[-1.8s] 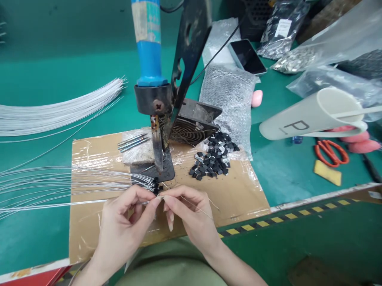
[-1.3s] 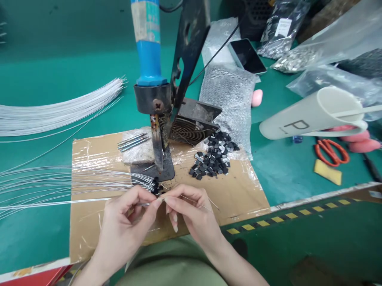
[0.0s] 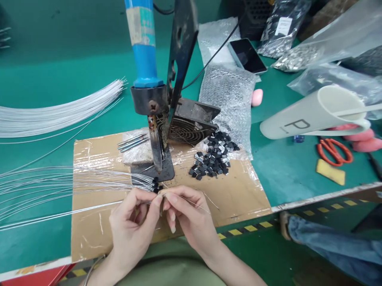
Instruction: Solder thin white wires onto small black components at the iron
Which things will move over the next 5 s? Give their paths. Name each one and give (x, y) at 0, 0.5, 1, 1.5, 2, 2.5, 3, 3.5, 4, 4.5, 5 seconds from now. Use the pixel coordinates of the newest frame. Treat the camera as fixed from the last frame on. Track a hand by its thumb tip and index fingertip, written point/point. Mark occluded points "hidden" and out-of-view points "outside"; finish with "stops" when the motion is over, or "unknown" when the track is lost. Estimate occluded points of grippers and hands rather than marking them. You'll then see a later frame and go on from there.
thin silver solder wire: (192, 203) (193, 203) (194, 201) (193, 200) (193, 201) (193, 203) (218, 206) (230, 214) (230, 206) (205, 205) (206, 206)
small black component: hidden hidden hidden hidden hidden hidden (197, 174) (199, 176) (193, 186) (164, 193) (164, 194)
left hand: (158, 197)/(158, 206) (156, 197)/(156, 203) (158, 198)/(158, 205) (158, 197)/(158, 204) (158, 197)/(159, 204) (159, 198)/(159, 204) (156, 194)/(157, 197) (155, 193)/(156, 194) (155, 193)/(156, 197) (160, 199)/(161, 203) (161, 199)/(162, 205)
right hand: (169, 194)/(162, 197) (166, 197)/(163, 200) (167, 197)/(168, 204) (167, 195)/(167, 203) (167, 195)/(166, 201) (169, 195)/(167, 202) (187, 188)/(183, 186) (204, 180)/(201, 181) (197, 186)/(192, 184) (171, 195)/(165, 194) (170, 197)/(163, 196)

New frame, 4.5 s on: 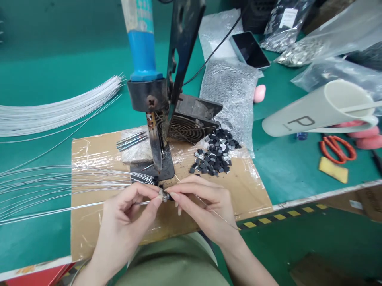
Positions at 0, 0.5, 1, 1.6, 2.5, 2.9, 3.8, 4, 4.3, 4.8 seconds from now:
pair of thin white wires: (80, 207) (81, 205) (81, 202) (77, 195) (77, 189) (75, 189) (73, 190) stops
thin silver solder wire: (206, 205) (207, 206) (214, 219) (194, 209) (195, 201) (195, 202) (195, 203) stops
small black component: (164, 193) (163, 194) (163, 191) (157, 179) stops
left hand: (160, 198)/(161, 203) (160, 199)/(162, 205) (161, 192)/(161, 199) (156, 182)/(155, 187) (153, 177)/(154, 180) stops
right hand: (171, 195)/(165, 194) (170, 197)/(163, 195) (191, 191)/(179, 174) (177, 194)/(182, 205) (175, 188)/(182, 199) (176, 188)/(182, 200) (175, 187)/(180, 199) stops

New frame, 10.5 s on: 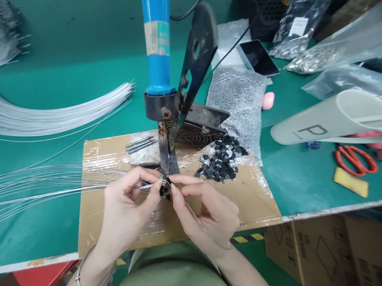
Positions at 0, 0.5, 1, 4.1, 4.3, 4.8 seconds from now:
pair of thin white wires: hidden hidden hidden (53, 204) (65, 213) (81, 206)
thin silver solder wire: (195, 215) (219, 207) hidden (209, 233) (202, 234) (202, 224)
small black component: (164, 180) (155, 182) hidden hidden hidden hidden
left hand: (161, 183)/(162, 188) (152, 183)/(153, 188) (96, 134)/(98, 131) (116, 218)/(112, 218) (154, 225)/(156, 220) (163, 209)/(161, 218)
right hand: (177, 188)/(177, 199) (198, 179)/(199, 187) unknown

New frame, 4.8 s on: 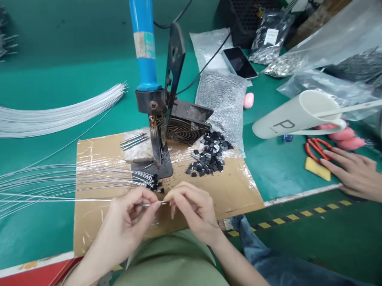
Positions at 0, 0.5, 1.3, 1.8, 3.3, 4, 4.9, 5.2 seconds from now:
thin silver solder wire: (193, 210) (192, 201) (193, 201) (193, 200) (190, 199) stops
left hand: (157, 201)/(156, 210) (155, 197)/(153, 206) (157, 198)/(155, 208) (156, 198)/(155, 207) (154, 193)/(155, 200) (155, 197)/(155, 202) (155, 198)/(156, 203) (155, 195)/(157, 200)
right hand: (178, 194)/(165, 203) (171, 191)/(161, 198) (163, 198)/(161, 202) (164, 197)/(163, 203) (163, 194)/(160, 197) (165, 194)/(165, 201) stops

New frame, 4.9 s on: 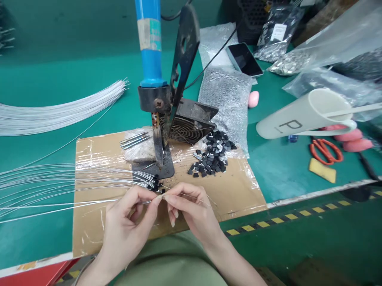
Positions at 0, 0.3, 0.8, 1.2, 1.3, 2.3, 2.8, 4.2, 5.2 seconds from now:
pair of thin white wires: (79, 204) (79, 205) (76, 214) (77, 213) (76, 213) (79, 207) (83, 202) (83, 189) (83, 183)
thin silver solder wire: (192, 198) (192, 199) (191, 203) (220, 196) (221, 203) (204, 199) (197, 201) (193, 204) (193, 196)
small black component: hidden hidden (195, 175) (195, 175) (195, 175) (171, 187) (161, 188) (158, 176) (157, 169)
left hand: (156, 199)/(156, 205) (155, 196)/(157, 202) (155, 195)/(156, 200) (149, 192)/(152, 192) (150, 193)/(152, 193) (156, 193)/(157, 197) (159, 193)/(159, 200) (156, 179)/(156, 183) (156, 173)/(155, 177)
right hand: (165, 197)/(166, 203) (166, 196)/(164, 201) (165, 195)/(162, 197) (194, 178)/(194, 172) (195, 178)/(193, 173) (173, 185)/(170, 185) (165, 189)/(163, 189) (175, 192)/(180, 200) (174, 186)/(180, 194)

